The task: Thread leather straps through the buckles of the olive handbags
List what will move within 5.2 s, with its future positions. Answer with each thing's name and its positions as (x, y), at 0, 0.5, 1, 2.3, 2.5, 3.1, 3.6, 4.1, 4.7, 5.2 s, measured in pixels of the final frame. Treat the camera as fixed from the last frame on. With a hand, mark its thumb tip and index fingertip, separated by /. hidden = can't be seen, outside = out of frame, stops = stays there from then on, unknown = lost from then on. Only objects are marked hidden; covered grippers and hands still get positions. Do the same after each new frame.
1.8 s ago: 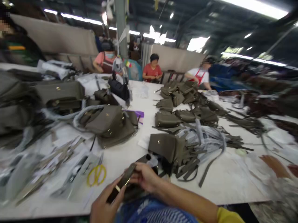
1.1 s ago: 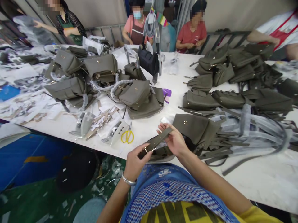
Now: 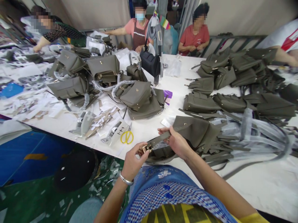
olive leather handbag: (159, 152) (158, 152) (157, 152) (153, 155) (155, 155) (155, 155) (156, 152) (160, 153) (160, 153) (155, 149)
olive strap with plastic wrap: (158, 140) (159, 142) (160, 141) (159, 145) (160, 142) (172, 141) (163, 173) (180, 157) (174, 140) (168, 139)
left hand: (148, 152)/(147, 144) (149, 150)/(149, 146) (149, 149)/(151, 148) (152, 154)/(152, 151) (150, 152)/(151, 149) (149, 151)/(150, 148) (151, 152)/(152, 150) (152, 151)/(153, 149) (156, 148)/(154, 149) (151, 146)/(149, 147)
right hand: (171, 126)/(162, 130) (165, 135)/(161, 135) (167, 132)/(166, 133) unknown

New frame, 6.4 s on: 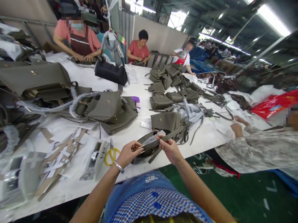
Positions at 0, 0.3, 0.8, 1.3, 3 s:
olive leather handbag: (149, 147) (150, 147) (146, 145) (148, 144) (142, 151)
olive strap with plastic wrap: (157, 142) (158, 142) (151, 146) (148, 147) (127, 149)
left hand: (144, 149)/(142, 148) (144, 158)/(145, 148) (143, 152)/(143, 147) (145, 153)/(145, 149) (104, 153)/(102, 150)
right hand: (161, 141)/(160, 136) (173, 135)/(170, 132) (162, 142)/(166, 149) (156, 144)/(158, 149) (148, 151)/(147, 146)

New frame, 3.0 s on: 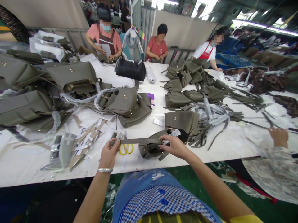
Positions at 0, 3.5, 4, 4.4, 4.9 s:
olive leather handbag: (154, 146) (160, 149) (156, 145) (153, 144) (158, 143)
olive strap with plastic wrap: (140, 141) (162, 138) (147, 145) (143, 145) (165, 138)
left hand: (120, 142)/(118, 139) (151, 150)/(151, 145) (134, 144)/(135, 140) (127, 148)/(127, 143) (149, 147)/(151, 146)
right hand: (160, 147)/(159, 142) (153, 155)/(154, 145) (157, 149)/(157, 147) (157, 145)/(152, 139) (164, 144)/(161, 145)

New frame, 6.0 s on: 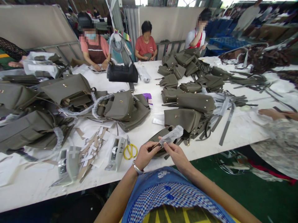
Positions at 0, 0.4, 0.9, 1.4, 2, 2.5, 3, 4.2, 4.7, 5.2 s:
olive leather handbag: (161, 142) (161, 142) (163, 142) (162, 144) (154, 153) (156, 151) (157, 151) (160, 143) (70, 117) outside
olive strap with plastic wrap: (169, 138) (169, 136) (167, 137) (164, 135) (167, 127) (169, 127) (170, 126) (168, 122) (36, 90) hidden
left hand: (160, 148)/(161, 144) (158, 146)/(157, 141) (152, 146)/(155, 144) (150, 151)/(150, 145) (154, 147)/(154, 143) (156, 148)/(156, 146) (156, 146)/(156, 146) (164, 160)/(152, 137) (30, 126)/(34, 129) (108, 120)/(108, 120)
right hand: (164, 143)/(160, 138) (160, 147)/(156, 148) (149, 153)/(149, 154) (150, 155)/(149, 147) (158, 147)/(158, 144) (160, 148)/(160, 143) (160, 148)/(159, 143) (158, 144)/(158, 141) unknown

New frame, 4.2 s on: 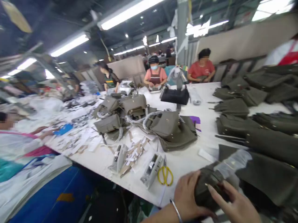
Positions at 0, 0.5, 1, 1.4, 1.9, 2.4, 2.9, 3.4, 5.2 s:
olive leather handbag: (212, 189) (135, 125) (114, 137) stops
olive strap with plastic wrap: (229, 165) (127, 106) hidden hidden hidden hidden hidden hidden hidden
olive leather handbag: (263, 180) (263, 180) (263, 180) (263, 180) outside (284, 144) (227, 159) (226, 158) (230, 173)
left hand: (217, 219)/(199, 173) (119, 126)/(118, 128) (155, 135)/(155, 135) (205, 165)/(202, 163) (230, 157)/(236, 167) (244, 153)/(233, 152) (219, 178)/(214, 175) (226, 185)/(225, 189) (259, 197)/(261, 198)

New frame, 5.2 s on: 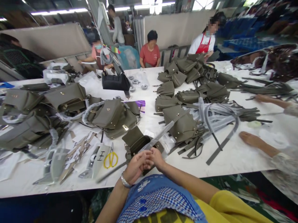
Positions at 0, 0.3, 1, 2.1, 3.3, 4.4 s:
olive leather handbag: (140, 146) (140, 146) (140, 146) (136, 136) (145, 152) (146, 153)
olive strap with plastic wrap: (154, 142) (164, 134) (146, 146) (129, 151) (140, 169) (136, 161)
left hand: (146, 154)/(151, 153) (160, 141)/(157, 134) (136, 156)/(138, 154) (137, 140)/(139, 145) (148, 153)/(148, 158) (138, 144)/(138, 141)
right hand: (144, 153)/(145, 155) (138, 166)/(138, 163) (160, 134)/(156, 135) (144, 125)/(142, 125) (158, 154)/(156, 144) (160, 155)/(158, 146)

